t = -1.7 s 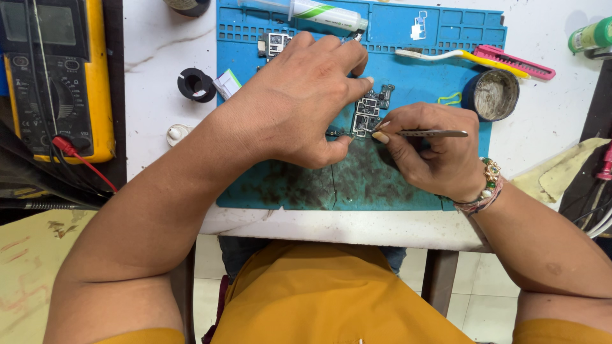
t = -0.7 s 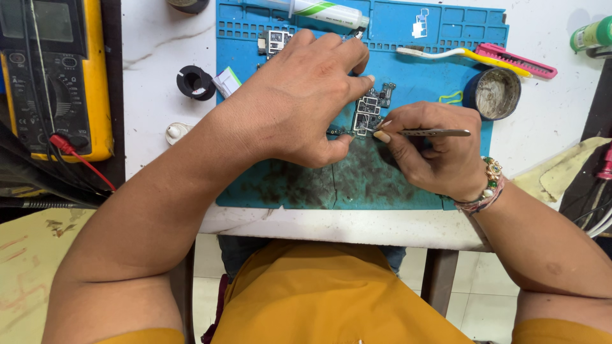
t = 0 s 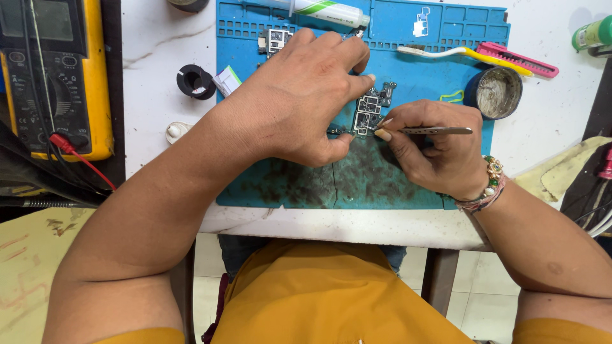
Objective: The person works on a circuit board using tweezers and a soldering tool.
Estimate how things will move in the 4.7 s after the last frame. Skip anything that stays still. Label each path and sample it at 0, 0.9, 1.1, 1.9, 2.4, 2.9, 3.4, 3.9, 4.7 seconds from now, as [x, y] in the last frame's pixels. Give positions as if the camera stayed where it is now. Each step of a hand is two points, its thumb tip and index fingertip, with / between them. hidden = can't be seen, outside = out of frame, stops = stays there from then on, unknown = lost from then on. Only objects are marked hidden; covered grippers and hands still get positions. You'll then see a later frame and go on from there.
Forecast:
green circuit board with long narrow arm: [366, 113] [366, 113] [366, 113] [367, 113] [367, 113] [368, 113] [368, 114] [367, 113] [360, 124]
left hand: [343, 137]/[363, 78] [343, 137]/[363, 78] [343, 137]/[363, 77] [344, 137]/[365, 78] [344, 137]/[365, 77] [344, 138]/[362, 80] [343, 137]/[362, 78] [350, 147]/[340, 103] [343, 144]/[351, 90]

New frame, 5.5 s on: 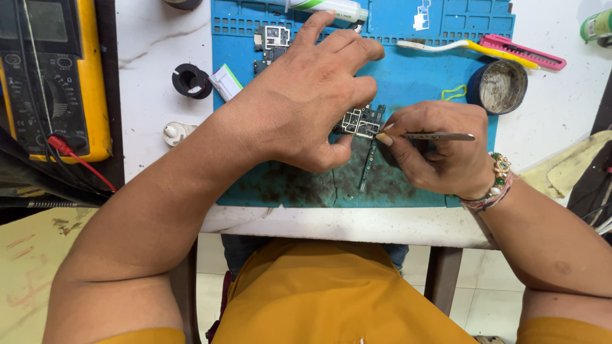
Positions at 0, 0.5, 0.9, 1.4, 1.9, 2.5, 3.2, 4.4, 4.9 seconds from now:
curved metal tweezers: [424, 136] [423, 136] [423, 136] [424, 135] [423, 135] [424, 132] [439, 120] [481, 99] [479, 102]
left hand: [342, 139]/[352, 98] [342, 139]/[353, 98] [341, 140]/[351, 101] [342, 139]/[350, 98] [341, 140]/[348, 96] [342, 139]/[348, 96] [351, 138]/[344, 87] [363, 87]/[361, 94] [368, 95]/[354, 89]
right hand: [385, 133]/[395, 130] [387, 132]/[395, 129] [386, 134]/[396, 131] [386, 134]/[395, 131] [386, 133]/[394, 130] [386, 131]/[397, 128] [397, 120]/[407, 116] [443, 100]/[451, 87] [434, 104]/[446, 85]

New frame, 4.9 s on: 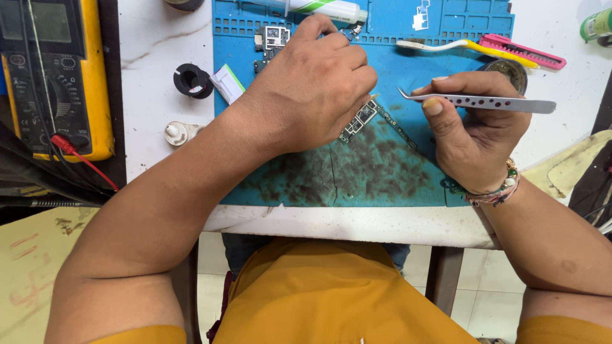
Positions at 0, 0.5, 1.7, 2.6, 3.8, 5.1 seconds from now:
curved metal tweezers: [476, 101] [472, 100] [457, 106] [465, 100] [427, 116] [424, 120]
left hand: [368, 95]/[354, 89] [366, 87]/[358, 85] [377, 99]/[362, 99] [357, 139]/[374, 75] [355, 149]/[349, 101] [355, 148]/[349, 100]
right hand: [432, 103]/[444, 85] [425, 99]/[442, 79] [412, 106]/[423, 101] [421, 102]/[430, 98] [386, 115]/[395, 108] [384, 116]/[395, 112]

